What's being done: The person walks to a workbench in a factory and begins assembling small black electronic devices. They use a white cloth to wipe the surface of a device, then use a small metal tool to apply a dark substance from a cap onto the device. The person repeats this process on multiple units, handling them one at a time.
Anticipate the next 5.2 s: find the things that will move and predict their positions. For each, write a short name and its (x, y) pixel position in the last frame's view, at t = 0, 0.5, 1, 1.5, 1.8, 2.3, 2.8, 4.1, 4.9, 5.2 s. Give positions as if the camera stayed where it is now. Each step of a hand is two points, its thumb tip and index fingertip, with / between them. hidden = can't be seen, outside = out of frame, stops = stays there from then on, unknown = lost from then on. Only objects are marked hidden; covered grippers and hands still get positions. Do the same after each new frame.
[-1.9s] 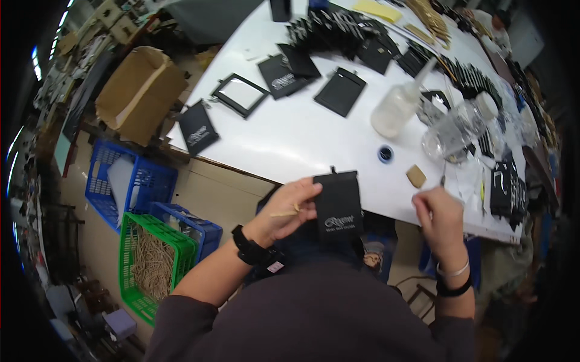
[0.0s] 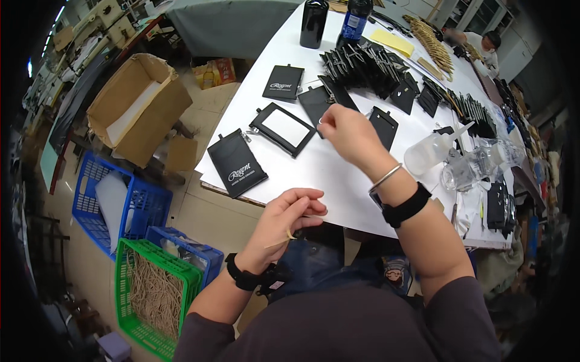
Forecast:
black Regent card holder with white insert: (283, 129) (283, 129) (277, 126) (294, 136) (261, 222) (258, 240) (244, 238) (198, 204) (240, 161) (241, 159)
black Regent card holder with white insert: (237, 163) (237, 163) (237, 163) (237, 163) (237, 163) (237, 163) (237, 163) (238, 163) (298, 148) (268, 157)
small wooden stick: (279, 241) (238, 259) (265, 257) (277, 253) (238, 264) (224, 269) (213, 273) (173, 234) (205, 172) (211, 169)
left hand: (304, 201)/(317, 200) (242, 214)/(250, 201) (277, 212)/(282, 195) (264, 199)/(287, 181) (227, 209)/(273, 189) (224, 222)/(268, 210) (207, 220)/(254, 205) (173, 187)/(206, 175) (217, 132)/(245, 135) (231, 134)/(240, 137)
right hand: (320, 125)/(327, 124) (322, 125)/(315, 103) (290, 154)/(294, 109) (302, 162)/(317, 114) (292, 240)/(296, 189) (303, 225)/(306, 227) (290, 219)/(288, 220) (262, 168)/(262, 163) (321, 159)/(319, 151) (265, 189)/(272, 164)

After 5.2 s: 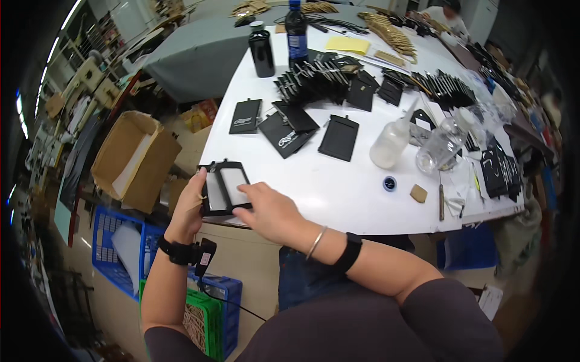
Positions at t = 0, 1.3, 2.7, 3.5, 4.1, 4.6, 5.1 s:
black Regent card holder with white insert: (214, 192) (203, 184) stops
black card holder with clear window: hidden hidden (407, 281) (337, 237) (311, 220) (308, 225) (317, 212)
small wooden stick: (197, 205) hidden (378, 274) (302, 262) (280, 240) (280, 230) (290, 222)
left hand: (205, 173)/(216, 173) outside/(455, 352) (411, 246)/(412, 264) (318, 214)/(342, 201) (282, 193)/(315, 185) (284, 194)/(317, 191) (296, 185)/(318, 180)
right hand: (239, 213)/(243, 191) (462, 215)/(466, 216) (422, 259)/(421, 250) (414, 233)/(416, 231) (474, 87)/(471, 85) (444, 86)/(442, 86) (464, 175)/(468, 180)

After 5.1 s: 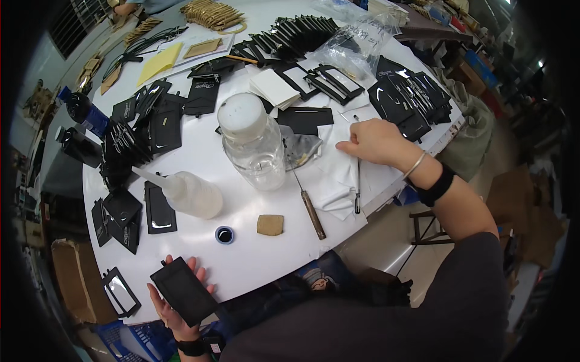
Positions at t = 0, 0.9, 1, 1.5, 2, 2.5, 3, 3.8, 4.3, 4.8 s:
black card holder with clear window: (184, 291) (205, 320) (208, 321) (203, 316) (203, 314) (203, 315) (202, 315) (185, 314) (209, 331) (201, 325)
white cloth: (335, 176) outside outside (215, 328) (216, 327) (218, 323) (212, 326) (251, 272) (238, 315) (218, 330)
small wooden stick: (165, 315) (191, 344) (193, 346) (197, 342) (193, 341) (194, 343) (191, 343) (171, 343) (180, 350) (179, 346)
left hand: (150, 282)/(168, 258) (169, 309)/(188, 289) (171, 312)/(188, 290) (171, 311)/(193, 290) (171, 309)/(196, 287) (173, 310)/(195, 289) (171, 310)/(195, 289) (149, 304)/(178, 284) (175, 318)/(215, 304) (168, 313)/(203, 299)
right hand: (347, 143)/(360, 142) (430, 361)/(392, 340) (370, 357)/(347, 350) (238, 336)/(217, 339) (237, 337)/(215, 338) (238, 334)/(218, 333) (229, 335)/(211, 335) (250, 228)/(241, 209) (223, 283)/(231, 277) (217, 299)/(197, 281)

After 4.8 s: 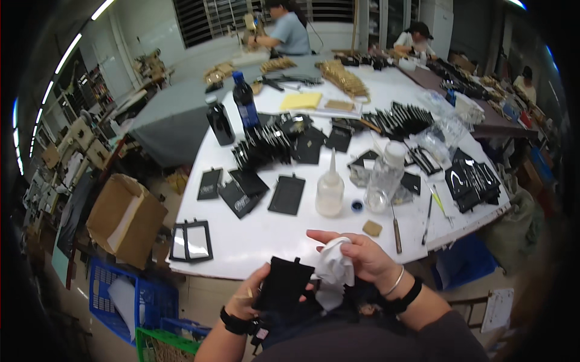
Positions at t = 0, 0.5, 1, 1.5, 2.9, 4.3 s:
black card holder with clear window: (284, 285) (268, 274) (267, 271) (263, 274) (270, 274) (273, 274)
white cloth: (333, 267) (347, 158) (341, 153) (339, 224) (358, 163) (300, 271)
translucent squeeze bottle: (330, 193) (330, 193) (329, 193) (328, 277) (324, 199) (324, 199)
left hand: (264, 263)/(299, 265) (243, 255)/(279, 254) (242, 258)/(280, 255) (248, 265)/(274, 258) (248, 260)/(282, 257) (252, 260)/(283, 259)
right hand: (343, 245)/(319, 240) (337, 161)/(350, 148) (335, 158)/(345, 144) (333, 211)/(331, 212) (350, 164)/(359, 149) (297, 279)/(297, 269)

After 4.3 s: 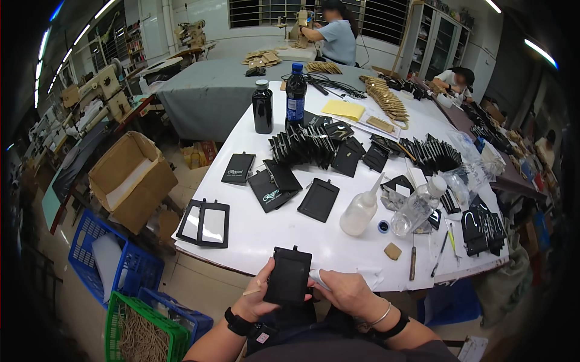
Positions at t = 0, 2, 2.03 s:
white cloth: (321, 279) (330, 294) (326, 295)
right hand: (315, 287)/(319, 276) (329, 300)/(324, 283) (327, 300)/(320, 284)

